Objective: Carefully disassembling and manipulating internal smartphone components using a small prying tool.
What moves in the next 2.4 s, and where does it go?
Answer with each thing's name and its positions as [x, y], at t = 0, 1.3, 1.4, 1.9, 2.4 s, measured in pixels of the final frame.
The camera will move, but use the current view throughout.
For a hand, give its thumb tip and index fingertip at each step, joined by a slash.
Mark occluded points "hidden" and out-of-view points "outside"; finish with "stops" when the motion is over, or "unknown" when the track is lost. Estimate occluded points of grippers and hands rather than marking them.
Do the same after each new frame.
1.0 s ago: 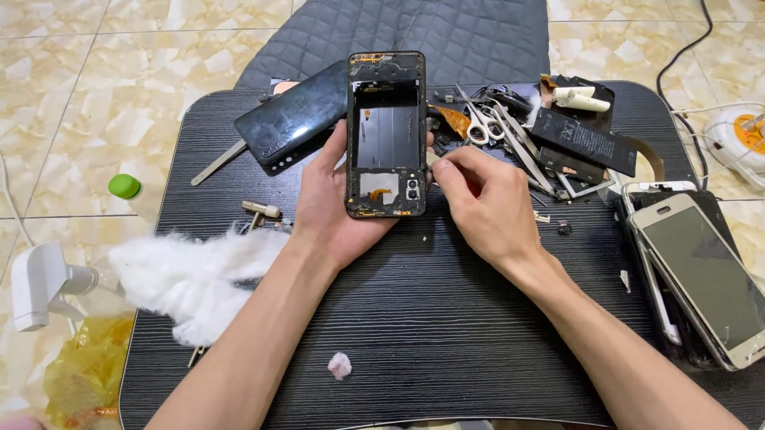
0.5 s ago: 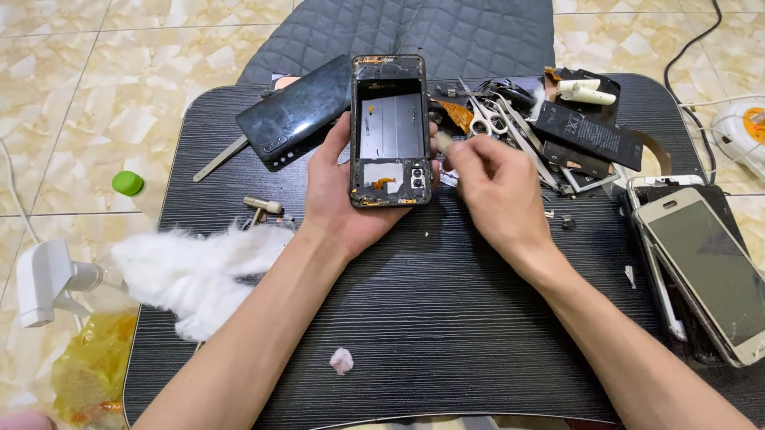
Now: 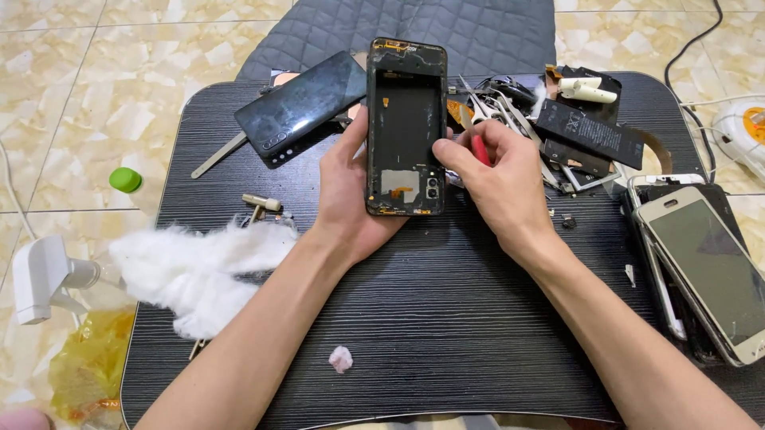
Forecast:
opened black smartphone body: [406, 127] [366, 114] [365, 114] [356, 116] [364, 124]
red-handled prying tool: [479, 148] [408, 204] [407, 206] [416, 202] [480, 192]
left hand: [363, 106]/[422, 107] [335, 104]/[379, 102] [335, 105]/[373, 104] [334, 110]/[369, 104] [386, 153]/[359, 105]
right hand: [442, 148]/[450, 158] [419, 210]/[403, 168] [416, 215]/[402, 170] [419, 213]/[409, 173] [454, 177]/[448, 152]

